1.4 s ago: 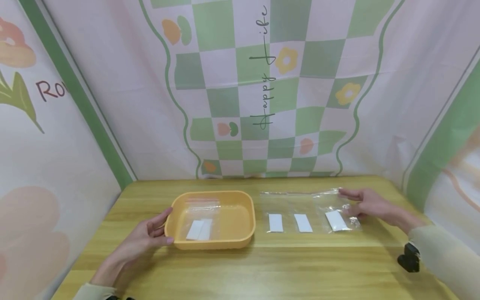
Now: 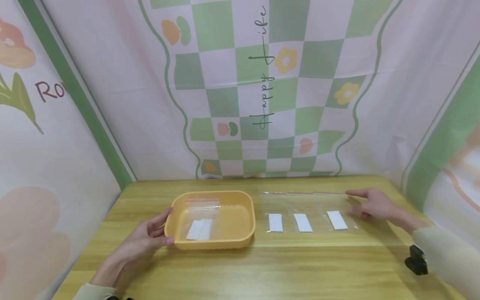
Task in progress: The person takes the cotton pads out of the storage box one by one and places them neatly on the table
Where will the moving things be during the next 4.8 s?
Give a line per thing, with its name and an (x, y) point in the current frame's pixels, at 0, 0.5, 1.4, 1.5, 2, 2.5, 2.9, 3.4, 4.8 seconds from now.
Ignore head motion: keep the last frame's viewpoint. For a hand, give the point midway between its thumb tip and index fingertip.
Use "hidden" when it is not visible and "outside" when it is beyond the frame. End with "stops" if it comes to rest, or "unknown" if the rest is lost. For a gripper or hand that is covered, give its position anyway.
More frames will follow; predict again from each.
clear zip bag with white cotton pad: (199, 220) (199, 220) (199, 220) (199, 220) (199, 220) (199, 220) (199, 220) (196, 220) (203, 211)
right hand: (357, 201) (334, 202) (263, 192) (256, 193) (232, 199) (227, 210) (225, 212) (216, 212) (216, 204)

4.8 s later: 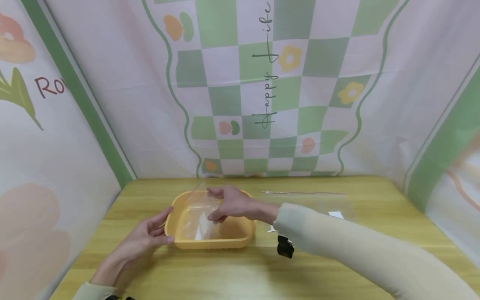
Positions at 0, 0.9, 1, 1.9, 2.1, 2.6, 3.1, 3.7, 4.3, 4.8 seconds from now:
clear zip bag with white cotton pad: (204, 210) (239, 205) (248, 207) (289, 256) (289, 260) (289, 266) stops
right hand: (218, 203) (260, 195) (268, 197) (313, 246) (312, 252) (309, 258) (309, 258) (312, 259) (313, 260) (305, 255)

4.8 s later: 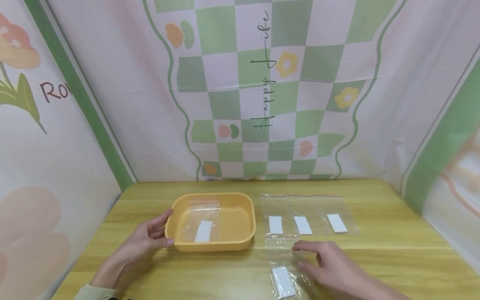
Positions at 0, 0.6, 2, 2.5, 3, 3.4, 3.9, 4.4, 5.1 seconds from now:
clear zip bag with white cotton pad: (201, 222) (201, 222) (201, 222) (198, 222) (193, 223) (196, 219) (203, 216) (223, 207) (265, 209)
right hand: (303, 256) (277, 227) (230, 217) (218, 217) (205, 216) (210, 214) (218, 211) (237, 198) (280, 199)

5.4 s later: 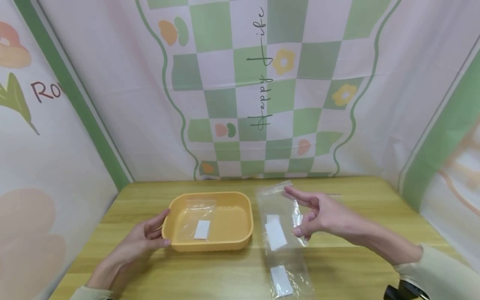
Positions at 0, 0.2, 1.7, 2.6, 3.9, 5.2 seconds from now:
clear zip bag with white cotton pad: (281, 217) (289, 227) (320, 268) (319, 267) (314, 271) (314, 271)
right hand: (299, 208) (308, 217) (341, 259) (339, 259) (334, 247) (224, 211)

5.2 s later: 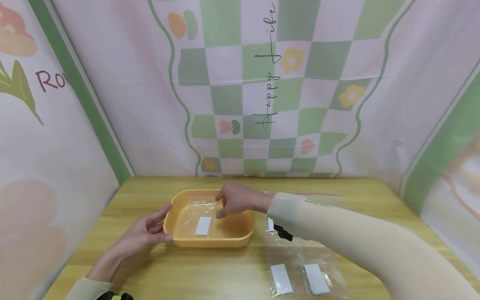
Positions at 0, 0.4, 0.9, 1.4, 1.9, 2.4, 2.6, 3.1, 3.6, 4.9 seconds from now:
clear zip bag with white cotton pad: (198, 217) (198, 217) (198, 217) (196, 217) (194, 219) (194, 219) (197, 219) (197, 218) (193, 217) (209, 207)
right hand: (226, 209) (225, 222) (227, 222) (225, 222) (217, 220) (218, 220) (219, 219) (218, 213) (208, 214) (225, 198)

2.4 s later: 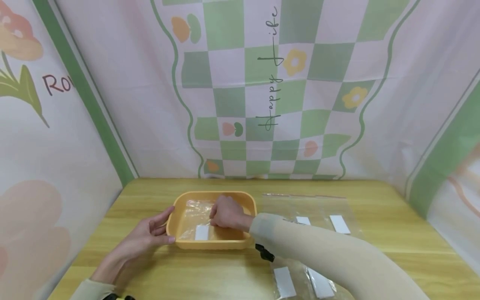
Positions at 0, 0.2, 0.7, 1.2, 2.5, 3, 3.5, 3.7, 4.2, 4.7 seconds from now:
clear zip bag with white cotton pad: (197, 220) (200, 220) (200, 220) (196, 219) (212, 209) (234, 204) (279, 219) (297, 230) (339, 256) (359, 273)
right hand: (221, 221) (222, 221) (220, 215) (211, 216) (228, 200) (252, 194) (296, 212) (316, 221) (356, 246) (380, 264)

